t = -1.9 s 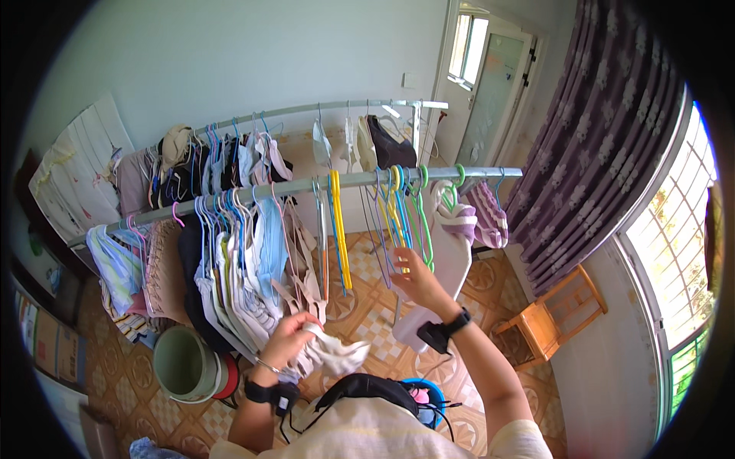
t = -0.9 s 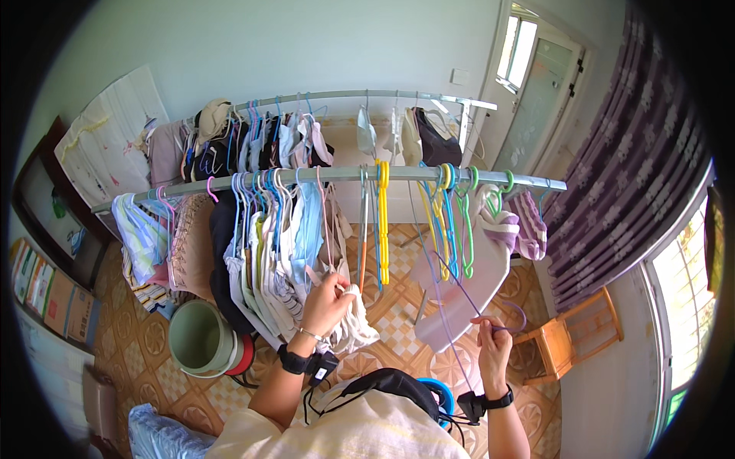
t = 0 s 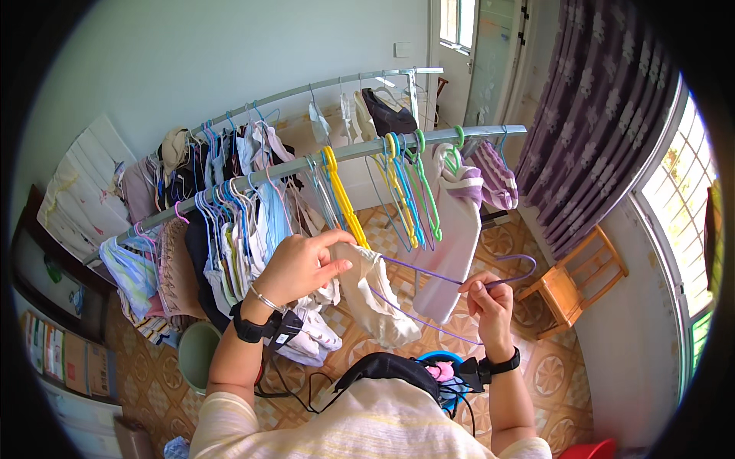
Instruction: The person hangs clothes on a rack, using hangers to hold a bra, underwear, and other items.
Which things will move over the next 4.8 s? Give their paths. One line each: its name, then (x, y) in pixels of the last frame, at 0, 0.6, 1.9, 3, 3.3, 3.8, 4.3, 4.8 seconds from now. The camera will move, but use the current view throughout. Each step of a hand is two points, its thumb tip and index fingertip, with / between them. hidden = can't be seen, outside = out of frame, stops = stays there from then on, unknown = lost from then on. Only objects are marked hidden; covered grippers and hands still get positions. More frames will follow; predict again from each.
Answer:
cream ribbed underwear: (374, 296) (382, 277) (386, 264) (386, 323) (395, 332) (426, 336) (433, 332) (361, 283)
purple wire hanger: (448, 296) (477, 250) (398, 210) (417, 293) (419, 307) (442, 325) (445, 320) (376, 264)
bunch of yellow and gray hangers: (339, 201) (339, 201) (339, 201) (339, 201) (339, 201) (342, 210) (399, 195) (387, 195)
left hand: (352, 262)/(349, 253) (352, 228)/(347, 227) (271, 237)/(271, 243) (312, 276)/(314, 282) (325, 290)/(328, 290) (342, 195)/(326, 199) (396, 190)/(385, 189) (321, 323)/(326, 312)
right hand: (475, 280)/(462, 292) (402, 309)/(417, 284) (505, 258)/(504, 251) (439, 289)/(428, 294) (445, 301)/(434, 305) (471, 326)/(462, 326) (464, 340)/(456, 322) (390, 277)/(379, 257)

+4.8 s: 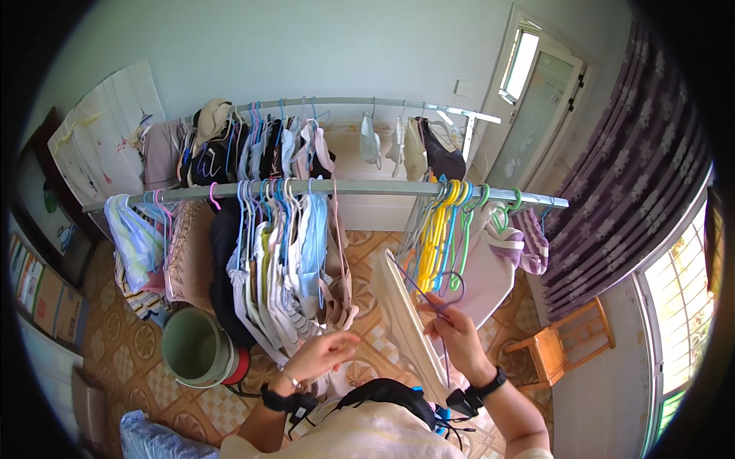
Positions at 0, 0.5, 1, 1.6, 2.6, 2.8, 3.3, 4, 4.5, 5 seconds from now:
cream ribbed underwear: (404, 321) (369, 263) (361, 253) stops
cream underwear: (333, 382) (321, 393) (344, 350) (453, 328) (419, 335) (447, 340) (438, 340) (442, 340) (439, 347) (421, 343)
purple wire hanger: (432, 310) (382, 223) (367, 231) stops
left hand: (355, 352)/(359, 341) (332, 366)/(333, 354) (340, 328)/(347, 307) (387, 325)/(395, 314) (388, 295)/(392, 296) (395, 325)/(400, 336) (434, 318)/(438, 319) (412, 307)/(414, 316) (431, 321)/(442, 321) (412, 343)/(420, 327)
right hand: (436, 322)/(428, 300) (378, 218)/(380, 196) (368, 256)/(373, 236) (507, 324)/(503, 318) (469, 326)/(460, 329) (482, 319)/(477, 320) (460, 327)/(443, 331) (488, 315)/(472, 322) (468, 327)/(457, 334) (461, 319)/(438, 319)

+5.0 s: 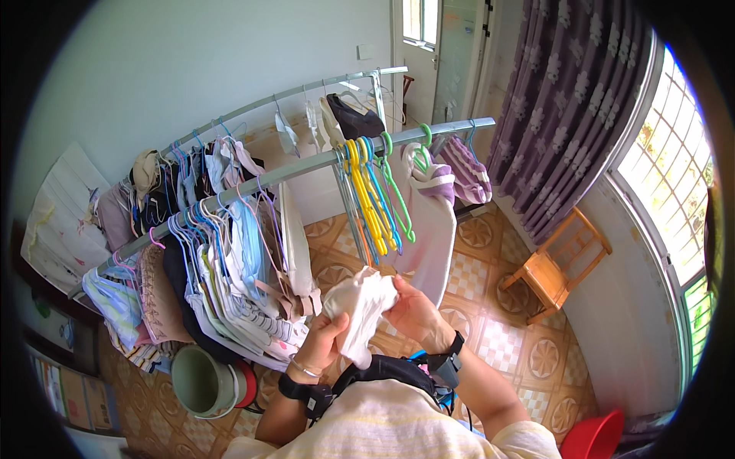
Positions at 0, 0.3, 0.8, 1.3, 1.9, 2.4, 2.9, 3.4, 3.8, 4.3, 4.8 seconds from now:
cream underwear: (361, 310) (380, 310) (383, 333) (363, 299) (352, 283) (361, 348) (331, 343) (313, 340) (323, 335) (328, 322) (349, 262)
purple wire hanger: hidden hidden hidden hidden hidden hidden hidden (389, 193) (391, 195) (433, 234) (426, 289)
left hand: (343, 312)/(354, 295) (328, 333)/(327, 334) (394, 294)/(397, 285) (325, 265)/(306, 269) (276, 257)/(266, 267) (286, 323)/(299, 315) (293, 322)/(294, 315) (298, 326)/(300, 318) (313, 318)/(314, 310) (317, 303)/(327, 289) (344, 235)/(337, 229)
right hand: (399, 274)/(375, 281) (401, 273)/(384, 270) (386, 314)/(389, 301) (418, 305)/(421, 310) (436, 285)/(438, 276) (417, 353)/(417, 352) (386, 256)/(380, 242) (389, 200)/(391, 187) (392, 196)/(389, 196) (453, 234)/(448, 236) (469, 315)/(459, 319)

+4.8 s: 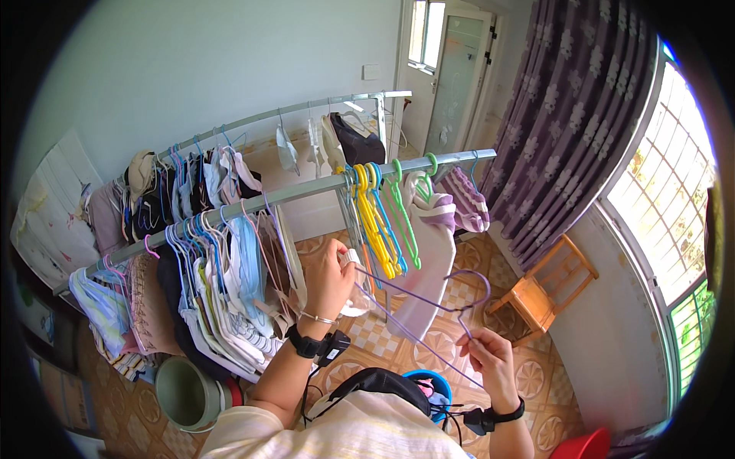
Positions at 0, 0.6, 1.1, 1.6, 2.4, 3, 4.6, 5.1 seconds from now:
cream underwear: (354, 287) (362, 324) (363, 297) (349, 303) (362, 318) (366, 314) (308, 259) (308, 259)
purple wire hanger: (431, 316) (442, 294) (470, 276) (364, 230) (397, 287) (400, 278) (329, 236) hidden
left hand: (349, 260)/(344, 254) (362, 269)/(349, 263) (395, 283)/(356, 263) (259, 253)/(235, 263) (288, 242)/(295, 248) (325, 296)/(326, 294) (387, 347)/(394, 331) (412, 380)/(409, 362)
right hand: (471, 340)/(461, 344) (476, 301)/(468, 303) (375, 338)/(376, 307) (448, 330)/(445, 321) (419, 293)/(406, 293) (431, 283)/(414, 273) unknown

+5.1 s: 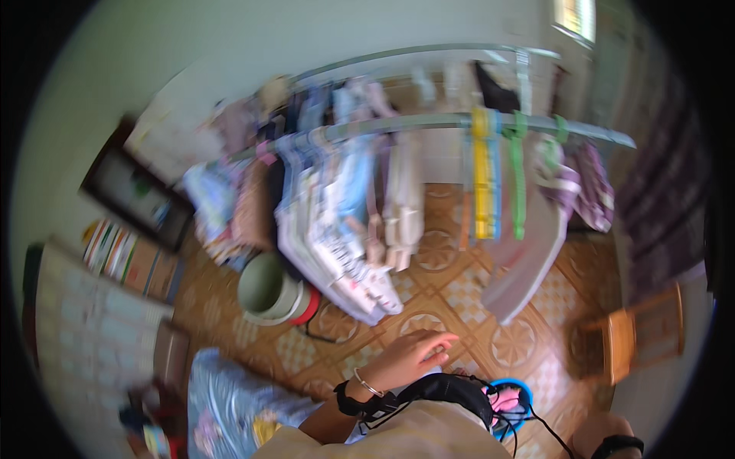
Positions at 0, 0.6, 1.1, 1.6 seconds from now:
left hand: (446, 357)/(455, 337) (315, 413)/(305, 395) (265, 410)/(257, 393) (369, 380)/(372, 358)

